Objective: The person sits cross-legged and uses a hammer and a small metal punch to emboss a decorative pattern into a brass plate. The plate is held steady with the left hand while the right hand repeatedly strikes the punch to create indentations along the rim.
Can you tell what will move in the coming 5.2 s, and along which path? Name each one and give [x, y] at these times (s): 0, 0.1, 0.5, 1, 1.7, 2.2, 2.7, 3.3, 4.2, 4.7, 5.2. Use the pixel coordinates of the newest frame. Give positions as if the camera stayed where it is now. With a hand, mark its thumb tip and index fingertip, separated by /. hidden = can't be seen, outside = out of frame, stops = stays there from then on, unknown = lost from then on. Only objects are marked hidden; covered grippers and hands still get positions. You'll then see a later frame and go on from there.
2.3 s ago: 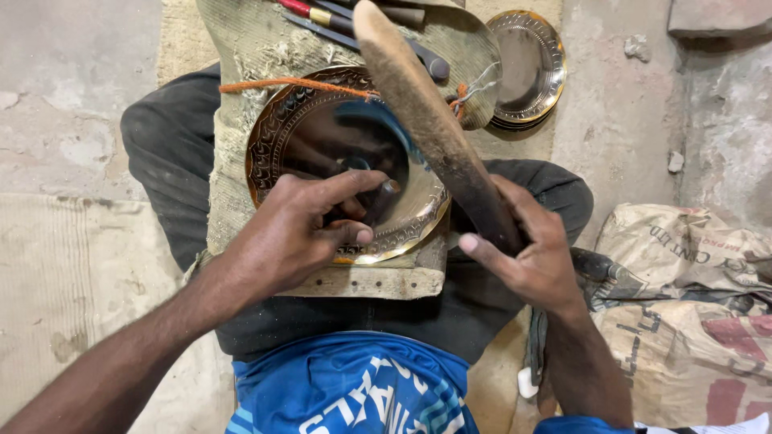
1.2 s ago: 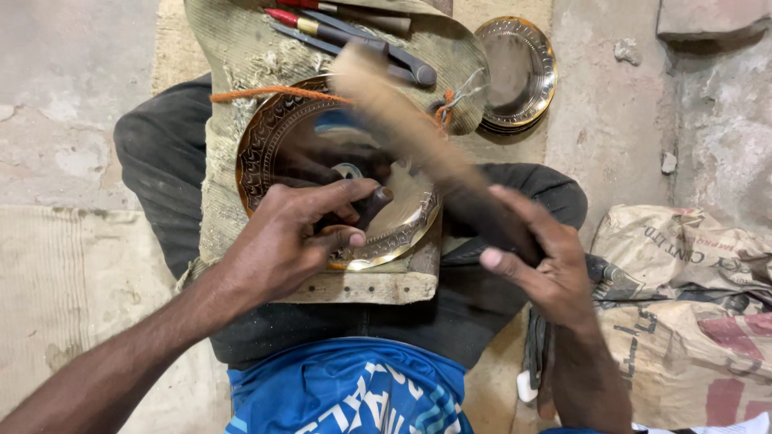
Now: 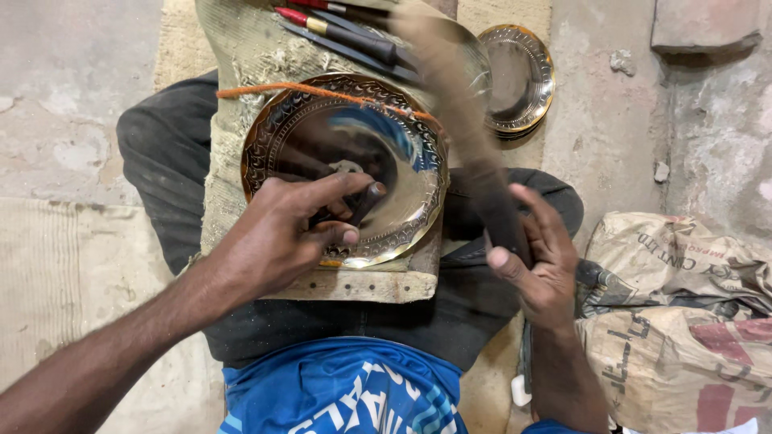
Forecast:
wooden mallet stick: [464, 133] [442, 148] [508, 122] [409, 187] [470, 150] [411, 171] [414, 166] [403, 171] [415, 176] [442, 134] [430, 156]
large engraved brass plate: [345, 170] [344, 169] [345, 169] [345, 170] [343, 173] [341, 170] [338, 169] [334, 172] [335, 173] [332, 175] [330, 177]
left hand: [356, 235]/[372, 179] [358, 234]/[374, 181] [359, 232]/[378, 179] [358, 235]/[378, 184] [367, 242]/[377, 185] [368, 236]/[379, 184] [371, 236]/[375, 198] [373, 236]/[374, 193] [371, 241]/[377, 185] [367, 246]/[372, 202] [374, 240]/[374, 188]
right hand: [484, 254]/[515, 186] [477, 253]/[501, 185] [488, 250]/[509, 184] [472, 268]/[490, 204] [493, 240]/[511, 171] [480, 255]/[482, 190] [480, 257]/[484, 193] [486, 241]/[480, 176] [485, 258]/[491, 195] [486, 257]/[492, 193] [497, 243]/[512, 180]

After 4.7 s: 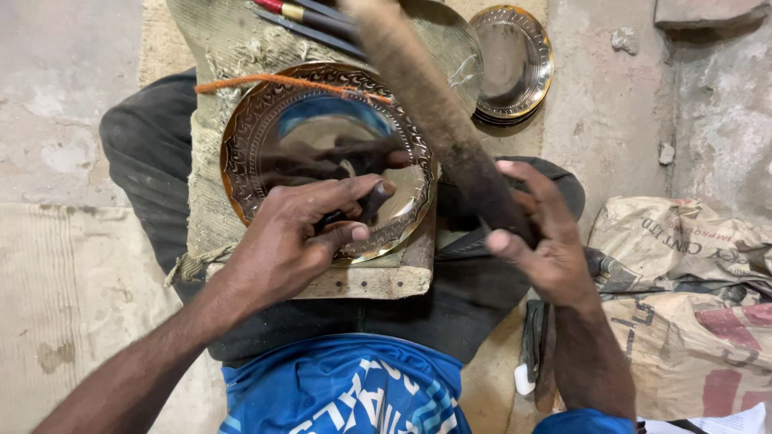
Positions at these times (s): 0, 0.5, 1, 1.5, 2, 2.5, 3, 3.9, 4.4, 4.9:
wooden mallet stick: [440, 118] [429, 141] [411, 145] [425, 136] [435, 121] [423, 168] [535, 88] [440, 119] [420, 167] [540, 91]
small metal punch: [373, 203] [368, 195] [369, 195] [370, 197] [372, 200] [373, 204] [377, 192] [383, 196] [385, 203] [386, 193]
left hand: [366, 236]/[370, 191] [373, 230]/[371, 177] [373, 225]/[369, 175] [370, 228]/[370, 174] [371, 233]/[375, 180] [370, 234]/[377, 182] [382, 226]/[381, 171] [383, 229]/[385, 174] [385, 235]/[391, 178] [392, 227]/[391, 171]
right hand: [488, 244]/[494, 178] [500, 230]/[514, 163] [485, 219]/[483, 148] [492, 229]/[498, 159] [495, 239]/[506, 172] [488, 253]/[494, 189] [532, 184]/[548, 115] [507, 225]/[508, 157] [514, 243]/[519, 173] [551, 200]/[577, 126]

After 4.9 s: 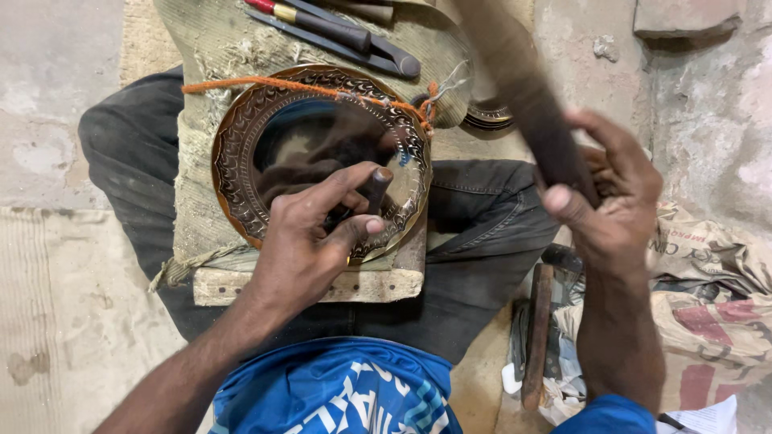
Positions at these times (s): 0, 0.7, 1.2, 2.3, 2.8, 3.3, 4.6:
wooden mallet stick: [526, 90] [433, 118] [424, 113] [420, 159] [414, 166] [446, 143] [446, 110]
small metal punch: [375, 192] [377, 191] [377, 194] [358, 207] stops
left hand: [382, 225]/[380, 169] [380, 222]/[379, 168] [380, 226]/[380, 173] [346, 239]/[366, 183] [342, 239]/[358, 189] [345, 239]/[366, 184] [345, 238]/[355, 187]
right hand: [538, 198]/[561, 125] [503, 214]/[505, 142] [502, 226]/[510, 153] [452, 253]/[472, 192] [452, 255]/[467, 181] [455, 260]/[477, 189] [465, 238]/[483, 163]

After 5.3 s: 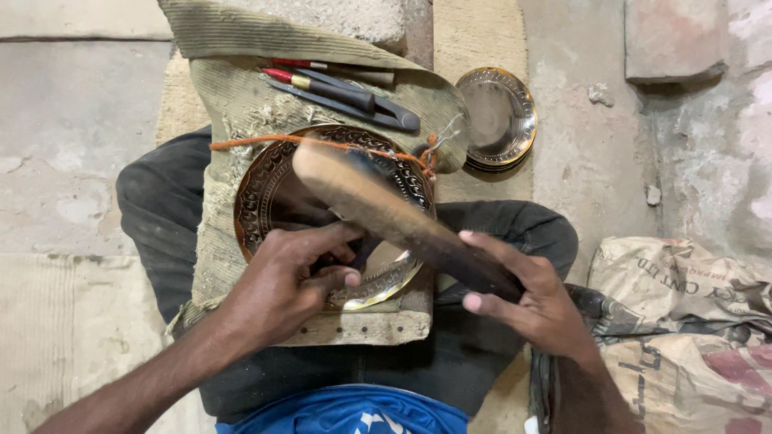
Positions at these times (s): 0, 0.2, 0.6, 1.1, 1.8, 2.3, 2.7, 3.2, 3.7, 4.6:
wooden mallet stick: [407, 224] [442, 183] [413, 229] [450, 162] [427, 192] [450, 177] [424, 221] [404, 208] [439, 188] [445, 208]
small metal punch: [364, 251] [368, 246] [366, 255] [374, 244] [378, 245] [379, 247] [380, 254] [378, 249] [384, 243] [384, 248]
left hand: [356, 279]/[370, 223] [359, 278]/[374, 224] [361, 282]/[380, 231] [371, 279]/[377, 225] [374, 278]/[380, 224] [375, 282]/[381, 226] [377, 284]/[386, 242] [379, 278]/[384, 222] [380, 277]/[384, 223] [379, 283]/[384, 231]
right hand: [474, 295]/[487, 225] [475, 297]/[489, 228] [480, 306]/[491, 239] [495, 266]/[516, 195] [491, 277]/[495, 211] [496, 289]/[499, 224] [496, 306]/[501, 236] [498, 265]/[502, 193] [497, 280]/[501, 212] [498, 292]/[506, 227]

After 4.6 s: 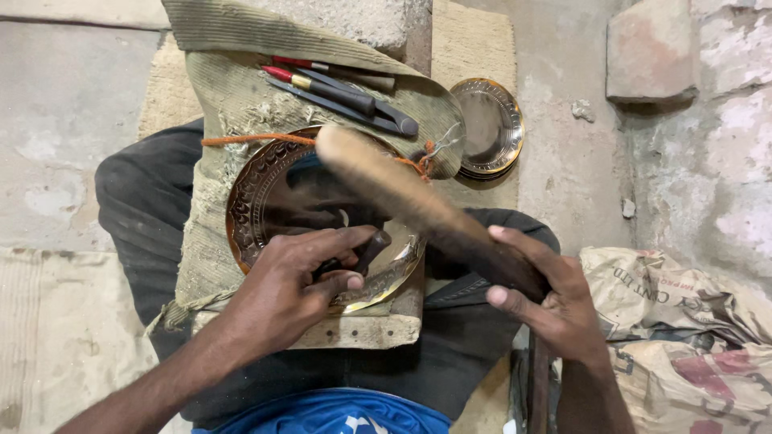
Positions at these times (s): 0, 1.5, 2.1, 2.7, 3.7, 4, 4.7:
wooden mallet stick: [431, 213] [467, 119] [403, 211] [428, 169] [436, 187] [417, 178] [420, 202]
left hand: [365, 285]/[372, 234] [366, 276]/[366, 224] [368, 276]/[367, 221] [364, 278]/[368, 230] [372, 275]/[374, 222] stops
right hand: [479, 296]/[487, 234] [496, 245]/[492, 179] [484, 276]/[476, 217] [491, 277]/[489, 220] [494, 270]/[505, 209] [488, 256]/[485, 195] [487, 277]/[488, 213]

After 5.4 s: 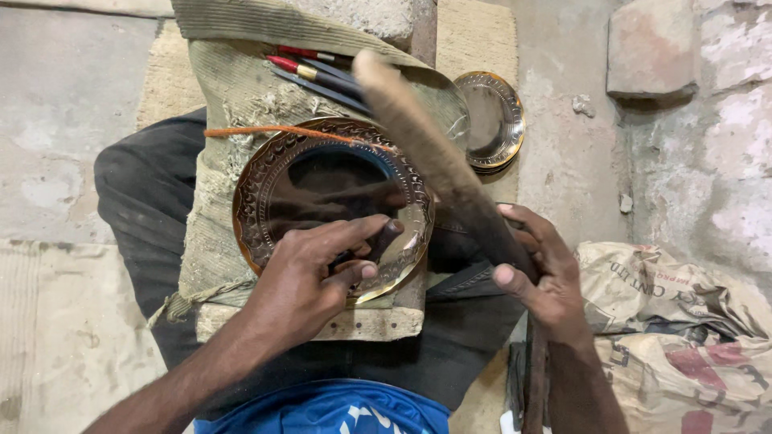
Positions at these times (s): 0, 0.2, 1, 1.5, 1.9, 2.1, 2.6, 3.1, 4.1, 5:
wooden mallet stick: [444, 166] [452, 165] [473, 125] [437, 179] [424, 204] [416, 200] [404, 216] [416, 203] [423, 219] [396, 207]
small metal punch: [385, 240] [384, 242] [324, 211] [363, 245] [363, 242] [362, 244] [360, 244] [364, 243] [367, 250] [370, 247]
left hand: [377, 274]/[385, 220] [379, 274]/[384, 224] [325, 246]/[321, 191] [357, 277]/[374, 222] [353, 276]/[369, 217] [350, 276]/[368, 218] [352, 276]/[370, 220] [354, 274]/[375, 221] [356, 276]/[379, 229] [367, 273]/[374, 214]
right hand: [493, 280]/[497, 221] [491, 278]/[495, 219] [421, 238]/[448, 217] [444, 275]/[465, 234] [451, 288]/[462, 232] [450, 283]/[462, 226] [459, 291]/[463, 221] [460, 292]/[470, 222] [460, 315]/[468, 251] [488, 265]/[489, 203]

